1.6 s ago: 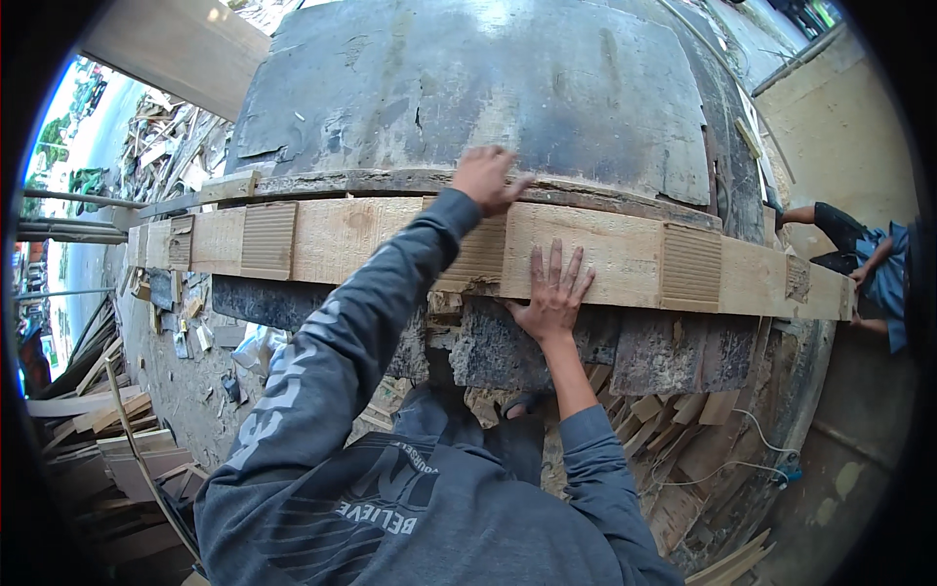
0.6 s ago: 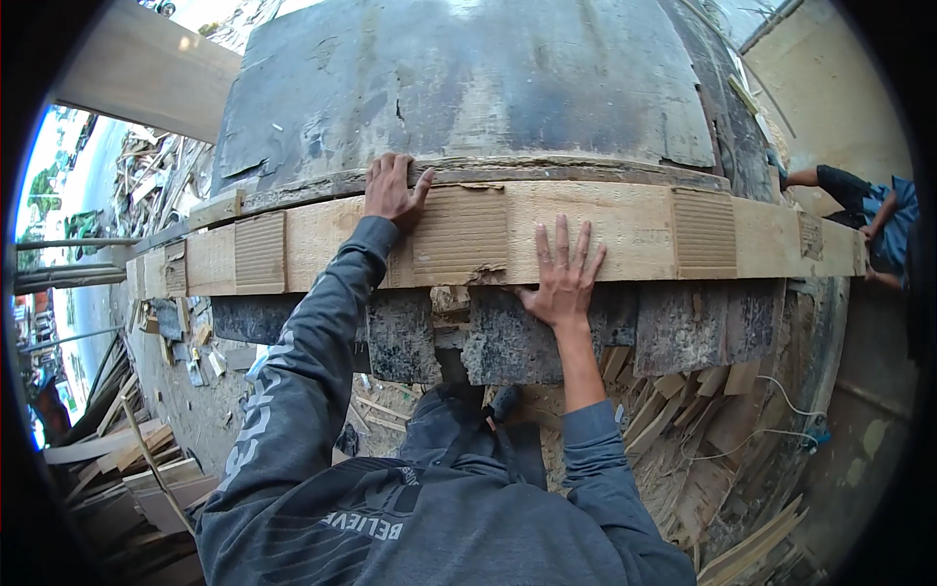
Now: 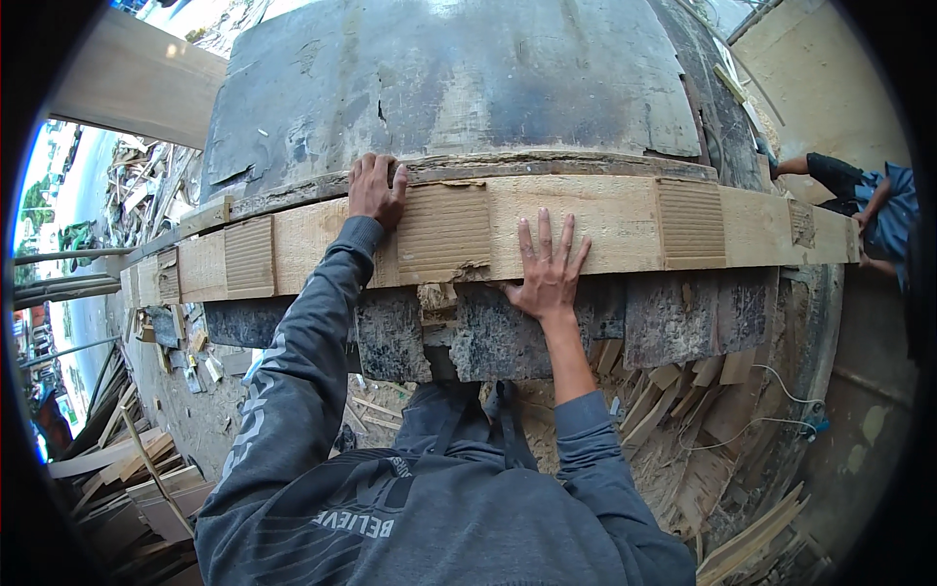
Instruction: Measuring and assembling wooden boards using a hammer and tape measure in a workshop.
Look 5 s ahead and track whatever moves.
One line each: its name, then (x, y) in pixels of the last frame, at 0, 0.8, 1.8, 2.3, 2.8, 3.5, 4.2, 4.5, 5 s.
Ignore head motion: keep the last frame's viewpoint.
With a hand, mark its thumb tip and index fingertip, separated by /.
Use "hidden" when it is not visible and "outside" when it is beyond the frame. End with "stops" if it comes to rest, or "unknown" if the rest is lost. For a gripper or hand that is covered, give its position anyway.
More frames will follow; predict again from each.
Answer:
long wooden plank with cardboard pads: (448, 230) (447, 227) (463, 219) (463, 221) (463, 218) (461, 218) (464, 211) stops
grey sliding saw table top with wooden fence: (454, 81) (454, 81) (464, 79) (467, 73) (466, 69) (466, 63) (464, 53) stops
right hand: (507, 281)/(524, 220) (485, 283)/(513, 231) (506, 278)/(527, 226) (508, 277)/(526, 224) (504, 274)/(526, 222) (503, 269)/(528, 217) (505, 262)/(528, 212) stops

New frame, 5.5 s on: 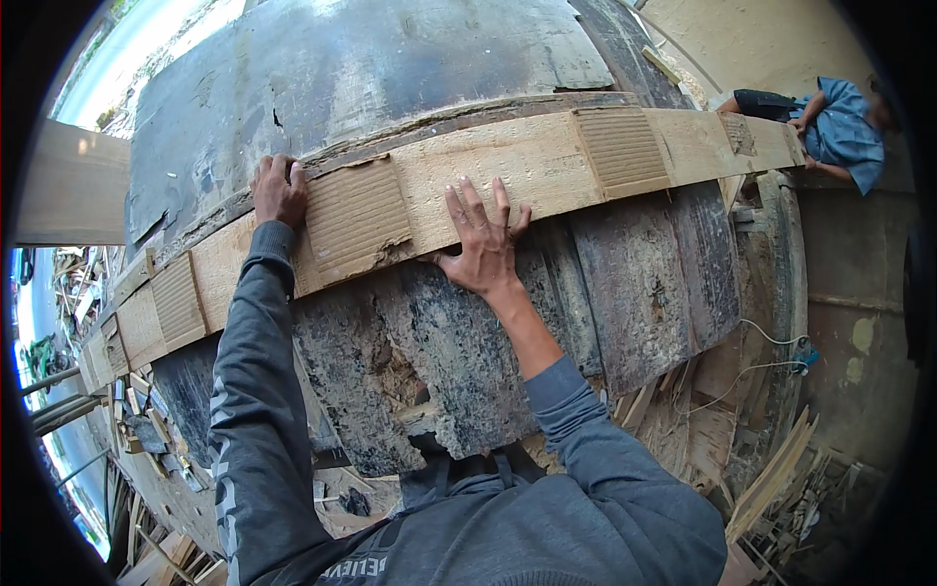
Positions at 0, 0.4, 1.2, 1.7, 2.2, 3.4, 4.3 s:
long wooden plank with cardboard pads: (378, 211) (381, 213) (356, 211) (355, 208) (364, 209) (349, 236) (262, 282)
grey sliding saw table top with wooden fence: (359, 67) (361, 71) (350, 65) (353, 65) (363, 72) (351, 91) (304, 110)
left hand: (297, 167)/(292, 164) (297, 160)/(291, 158) (302, 161)/(296, 157) (303, 156)/(297, 153) (309, 152)/(301, 154) (311, 176)/(301, 187) (156, 352)/(178, 338)
right hand: (438, 259)/(450, 193) (436, 252)/(451, 187) (429, 250)/(449, 186) (423, 246)/(446, 183) (435, 250)/(453, 189) (440, 280)/(453, 209) (469, 286)/(470, 212)

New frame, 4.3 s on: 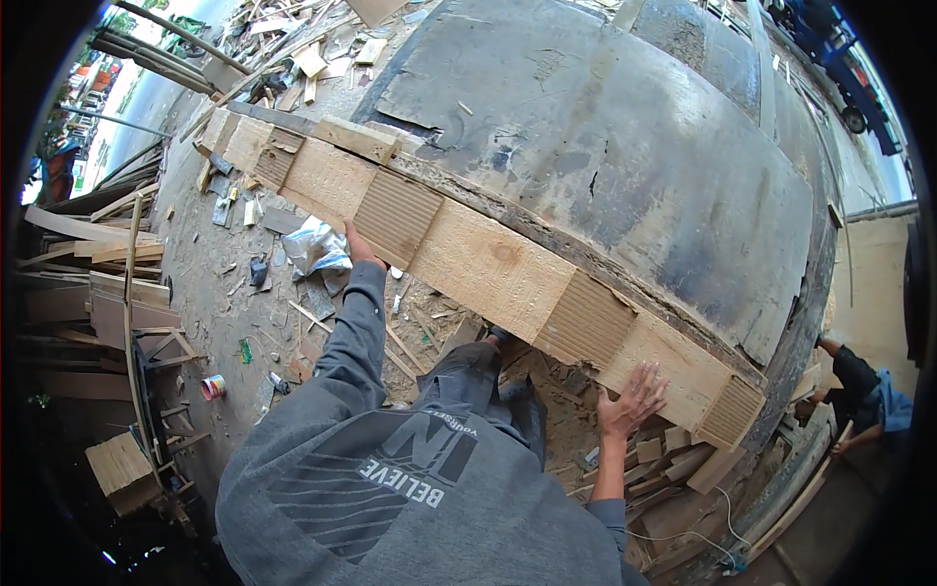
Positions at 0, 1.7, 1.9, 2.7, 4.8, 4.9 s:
long wooden plank with cardboard pads: (490, 267) (605, 574) outside hidden (757, 323) (757, 325)
grey sliding saw table top with wooden fence: (615, 154) (615, 154) (615, 154) (651, 167) (660, 151) (660, 151)
left hand: (346, 220)/(370, 213) (550, 562)/(590, 535) outside/(687, 577) (602, 249)/(573, 217) (653, 294)/(682, 254) (650, 292)/(679, 252)
right hand: (604, 388)/(644, 362) outside/(650, 572) outside/(719, 584) unknown

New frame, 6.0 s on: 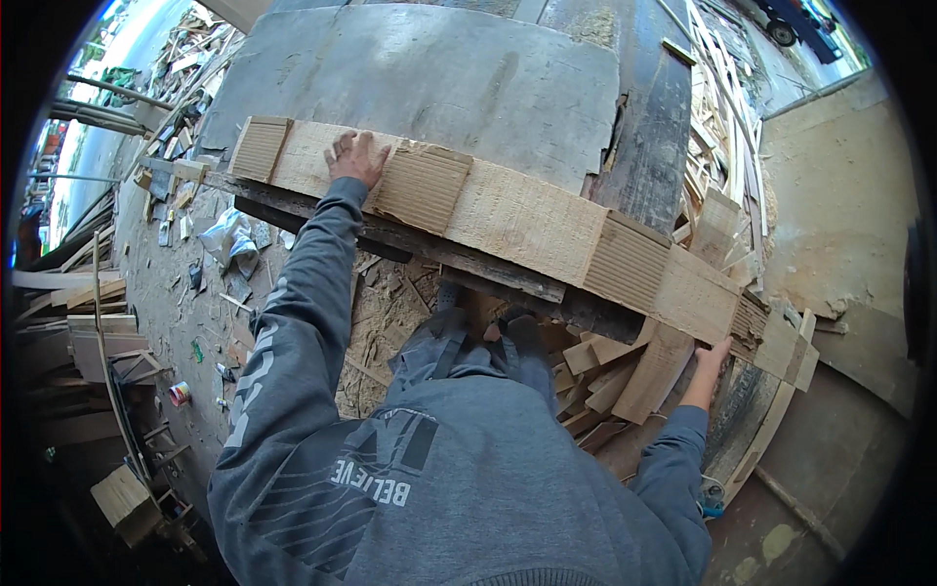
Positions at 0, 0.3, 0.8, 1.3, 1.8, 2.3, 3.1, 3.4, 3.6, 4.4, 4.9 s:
long wooden plank with cardboard pads: (505, 212) (484, 206) (459, 196) (445, 189) (409, 185) (410, 183) (505, 210) (505, 212) (505, 213) (507, 199) (504, 182)
grey sliding saw table top with wooden fence: (432, 85) (432, 85) (432, 85) (432, 85) (432, 85) (432, 85) (432, 85) (426, 77) (430, 76) (426, 53) (426, 51)
left hand: (387, 153)/(367, 133) (390, 158)/(368, 130) (368, 157)/(350, 130) unknown
right hand: (734, 337)/(722, 327) (735, 339)/(726, 331) (730, 329)/(726, 319) (710, 324)/(698, 318) (703, 321)/(691, 313) (694, 321)/(685, 319) (685, 318)/(670, 320) (726, 326)/(703, 323) (720, 318)/(709, 313) (725, 297)/(714, 288) (728, 296)/(715, 289)

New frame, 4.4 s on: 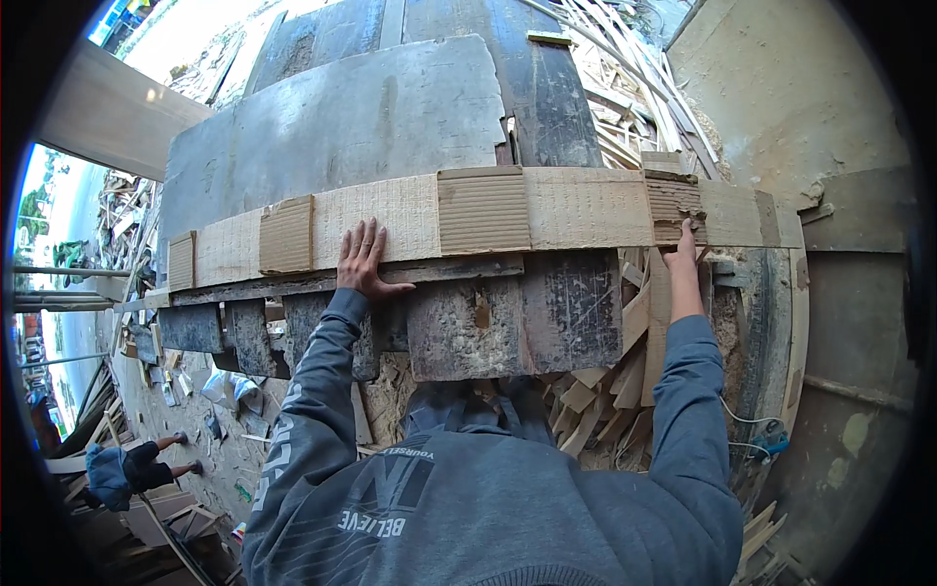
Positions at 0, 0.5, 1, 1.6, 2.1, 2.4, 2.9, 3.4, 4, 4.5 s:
long wooden plank with cardboard pads: (436, 214) (435, 209) (434, 212) (434, 211) (434, 208) (433, 200) (432, 199) (432, 204) (346, 215) (356, 208)
short wooden plank offcut: hidden hidden hidden hidden hidden hidden hidden hidden (662, 215) (667, 411)
grey sliding saw table top with wooden fence: (329, 125) (330, 128) (330, 131) (332, 132) (331, 135) (330, 136) (330, 137) (330, 138) stops
right hand: (687, 214)/(673, 214) (689, 210)/(675, 214) (710, 218)/(695, 216) (706, 210)/(692, 211) (707, 206)/(692, 211) (709, 206)/(697, 214) (708, 206)/(696, 222) (708, 204)/(698, 221) (705, 229)/(698, 243) (711, 409)/(702, 399)

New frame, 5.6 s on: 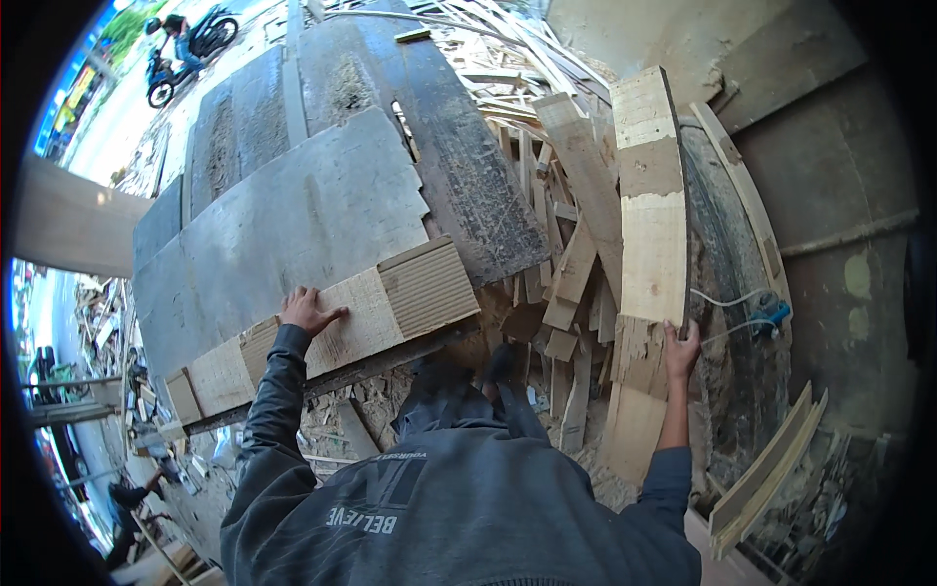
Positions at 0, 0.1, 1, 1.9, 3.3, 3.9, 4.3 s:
long wooden plank with cardboard pads: (322, 328) (318, 329) (301, 356) (326, 383) (333, 391) (355, 380) (358, 379)
short wooden plank offcut: (651, 278) (588, 216) stops
square corrugated cardboard piece: (429, 287) (433, 283) (437, 306) (480, 368) (484, 384) (551, 405) (655, 342)
grey sliding saw table top with wooden fence: (278, 242) (278, 233) (264, 265) stops
left hand: (345, 311)/(318, 295) (350, 308)/(319, 290) (332, 318)/(302, 316) (380, 351)/(352, 347) (401, 349)/(372, 356) (405, 337)/(383, 341) (395, 336)/(387, 333)
right hand: (668, 321)/(683, 317) (708, 268)/(721, 269) (453, 305)/(484, 282) (499, 349)/(514, 298) (490, 367)/(503, 343) (576, 408)/(592, 394) (569, 364)/(579, 351)

